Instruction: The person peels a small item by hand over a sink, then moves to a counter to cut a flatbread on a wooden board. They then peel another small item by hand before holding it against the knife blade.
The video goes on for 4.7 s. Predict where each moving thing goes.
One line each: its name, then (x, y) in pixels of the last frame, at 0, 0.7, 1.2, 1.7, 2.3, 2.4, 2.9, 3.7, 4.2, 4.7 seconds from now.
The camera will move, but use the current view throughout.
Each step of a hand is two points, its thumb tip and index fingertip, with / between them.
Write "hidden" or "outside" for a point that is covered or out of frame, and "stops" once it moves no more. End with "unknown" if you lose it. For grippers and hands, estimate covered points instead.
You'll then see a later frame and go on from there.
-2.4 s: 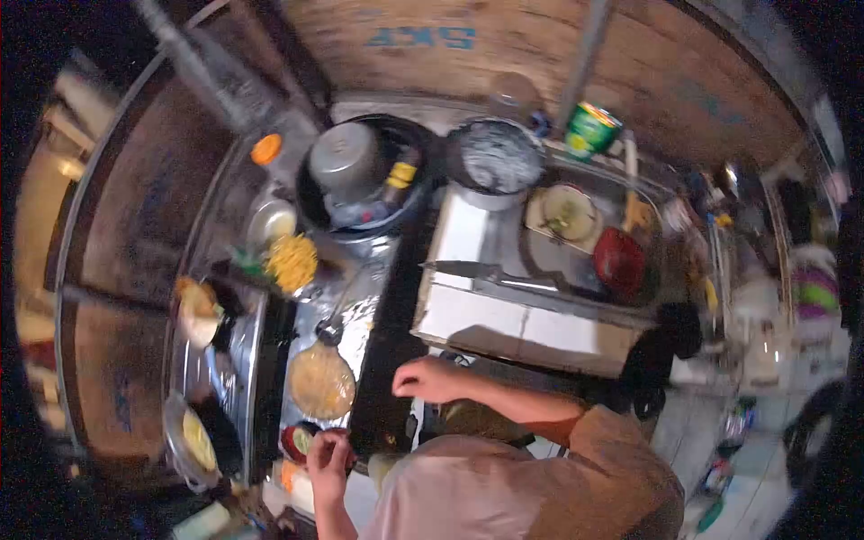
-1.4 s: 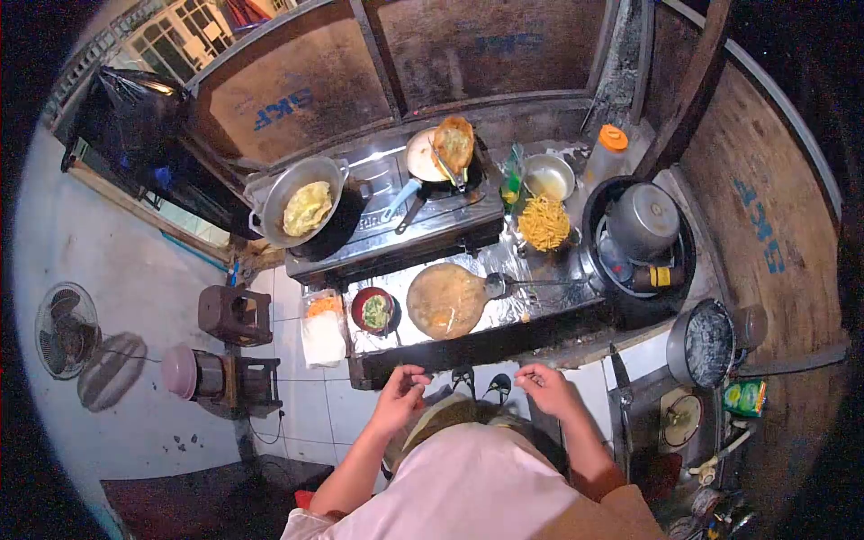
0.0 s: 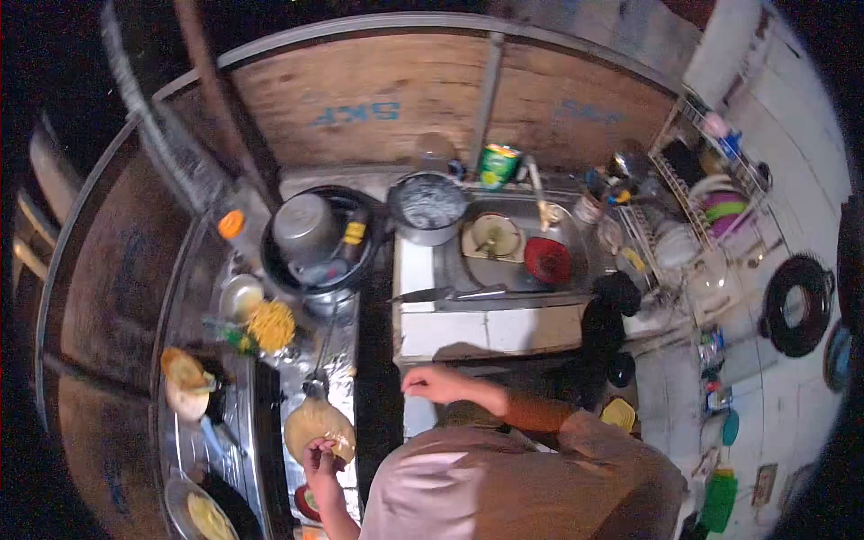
left hand: (326, 449)/(323, 443) (488, 335)/(484, 327) (493, 354)/(488, 347) (523, 301)/(521, 293) (552, 244)/(550, 242) stops
right hand: (409, 392)/(407, 390) (551, 267)/(550, 267) (544, 260)/(542, 256) (547, 246)/(548, 244) (554, 245)/(553, 243) (555, 243)/(554, 242) (555, 243)/(554, 240) (558, 244)/(556, 241) (563, 238)/(560, 237) (565, 240)/(563, 239)

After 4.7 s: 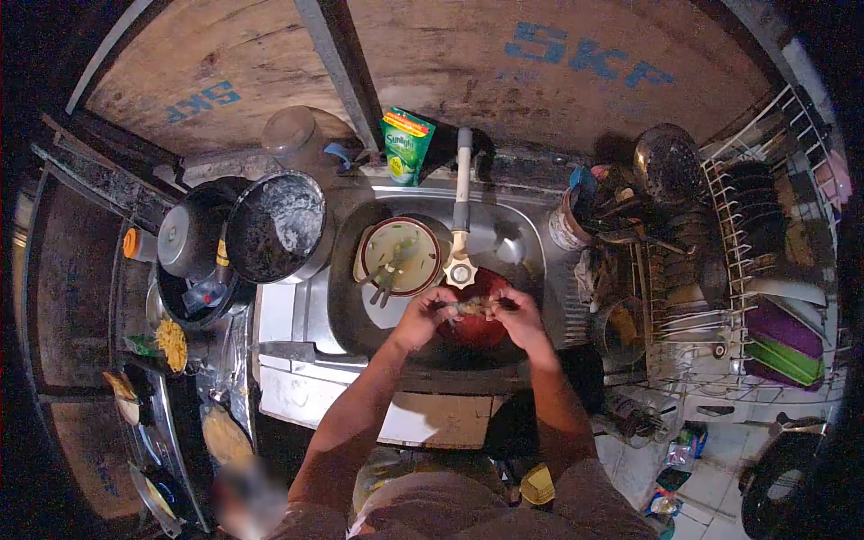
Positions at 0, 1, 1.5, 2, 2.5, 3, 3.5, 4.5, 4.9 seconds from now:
right hand: (492, 305)/(490, 301) (485, 304)/(477, 298) (487, 304)/(476, 297) (480, 304)/(473, 301) (491, 306)/(485, 301) (468, 314)/(472, 305) (465, 309)/(466, 301) (473, 307)/(473, 294) (483, 306)/(483, 296)

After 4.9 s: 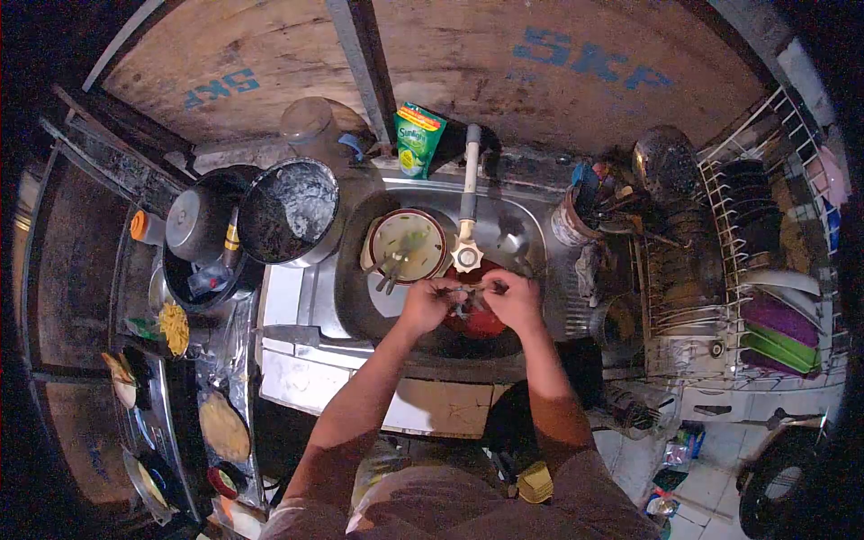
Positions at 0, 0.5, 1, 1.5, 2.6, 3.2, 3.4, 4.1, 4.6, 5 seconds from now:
small raw shrimp: (466, 294) (452, 307) hidden hidden hidden hidden hidden hidden hidden hidden
left hand: (464, 295)/(464, 290) (453, 304)/(455, 295) (462, 298)/(448, 286) (362, 382)/(366, 372) (331, 403)/(337, 394) (427, 360)/(432, 354) (434, 346)/(438, 340) (436, 342)/(443, 336) (465, 313)/(463, 302) (468, 315)/(466, 307)
right hand: (488, 290)/(488, 281) (509, 298)/(507, 292) (514, 309)/(511, 304) (429, 317)/(428, 311) (418, 308)/(416, 300) (481, 310)/(474, 298) (479, 315)/(473, 304) (491, 333)/(493, 328) (479, 309)/(475, 301) (476, 313)/(477, 304)

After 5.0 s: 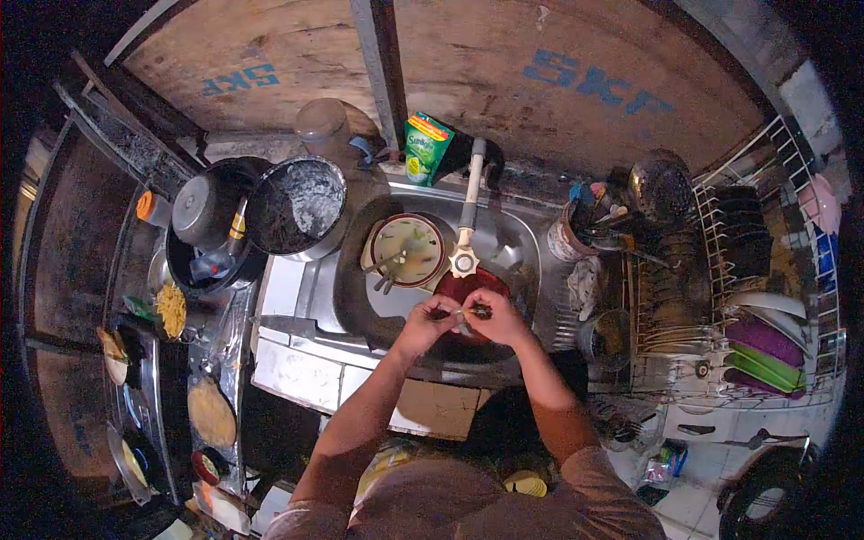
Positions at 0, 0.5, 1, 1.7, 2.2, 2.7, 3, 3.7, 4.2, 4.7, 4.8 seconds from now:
small raw shrimp: (460, 317) (454, 314) (449, 312) (405, 299) (411, 304) (421, 310) (417, 314) (404, 314) (397, 301) (373, 305) (373, 308)
left hand: (459, 316)/(459, 308) (453, 310)/(451, 303) (445, 307)/(440, 301) (387, 296)/(383, 290) (396, 302)/(396, 290) (427, 318)/(425, 304) (427, 323)/(425, 311) (416, 324)/(414, 315) (382, 312)/(386, 304) (371, 311)/(373, 294) (376, 313)/(372, 296)
right hand: (467, 315)/(469, 306) (462, 315)/(464, 305) (455, 312)/(461, 303) (432, 304)/(435, 296) (431, 303)/(429, 298) (439, 320)/(438, 314) (435, 325)/(436, 319) (417, 326)/(425, 319) (414, 294)/(412, 286) (386, 306)/(384, 297) (387, 314)/(388, 306)

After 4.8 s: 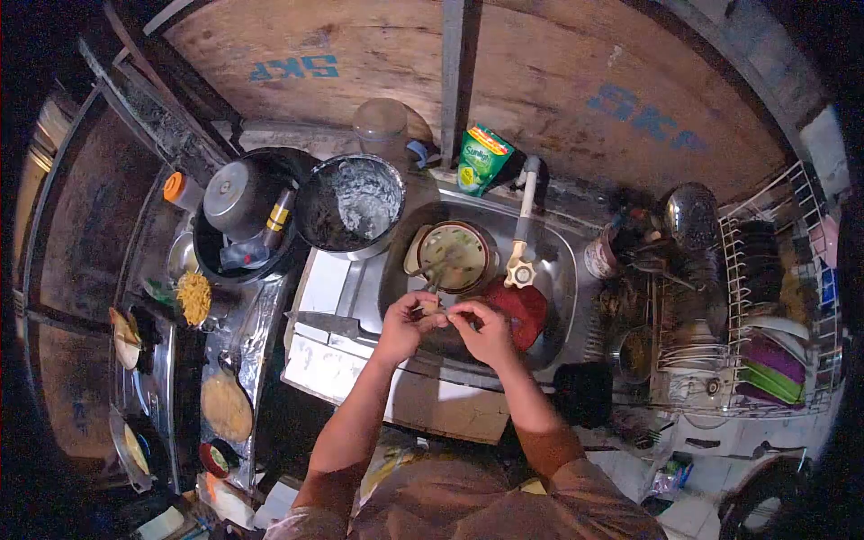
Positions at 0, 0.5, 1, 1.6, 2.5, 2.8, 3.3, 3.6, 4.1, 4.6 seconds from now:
small raw shrimp: (439, 312) (454, 314) (456, 312) (473, 327) (458, 315) (457, 315) (449, 324) stops
left hand: (442, 317)/(437, 301) (460, 322)/(447, 315) (453, 309)/(447, 309) (463, 331)/(466, 322) (456, 317)/(458, 309) (449, 315)/(450, 307) (443, 324)/(442, 316) (446, 329)/(445, 323) (447, 329)/(445, 323) (441, 323)/(441, 317)
right hand: (454, 319)/(454, 311) (474, 320)/(476, 314) (476, 318)/(476, 309) (484, 322)/(487, 317) (466, 318)/(471, 309) (467, 312)/(469, 303) (462, 325)/(461, 312) (457, 333)/(461, 325) stops

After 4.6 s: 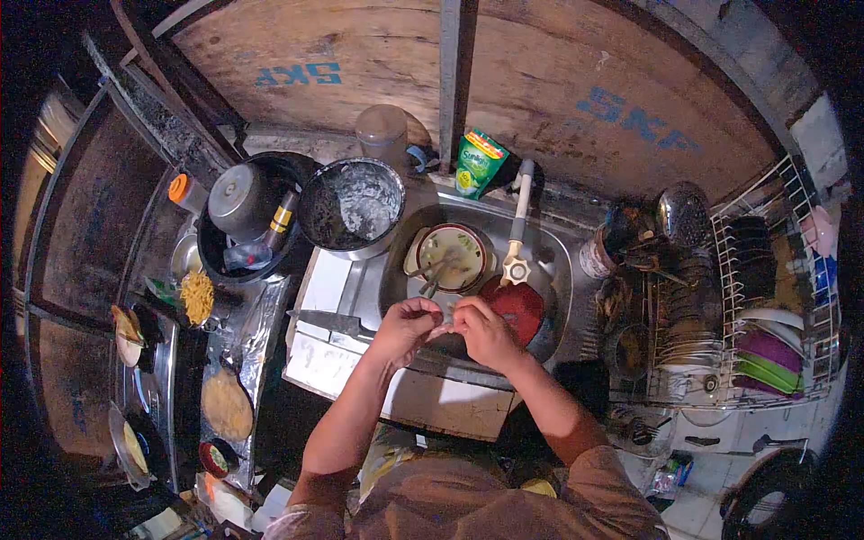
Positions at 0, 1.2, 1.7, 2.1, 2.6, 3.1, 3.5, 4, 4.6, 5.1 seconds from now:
small raw shrimp: (447, 317) (423, 299) (429, 308) (434, 323) (438, 322) (440, 324) (444, 315) (436, 319) (438, 307) (434, 321)
left hand: (439, 316)/(438, 310) (418, 301)/(418, 288) (427, 310)/(424, 303) (434, 320)/(433, 312) (437, 322)/(437, 314) (441, 319)/(442, 315) (438, 316)/(440, 309) (433, 315)/(437, 308) (427, 303)/(428, 297) (428, 317)/(427, 310)
right hand: (457, 328)/(460, 320) (455, 270)/(453, 261) (437, 310)/(434, 299) (443, 324)/(445, 317) (442, 330)/(451, 321) (448, 324)/(454, 319) (454, 313)/(457, 309) (449, 319)/(456, 316) (446, 305)/(442, 299) (439, 320)/(436, 317)

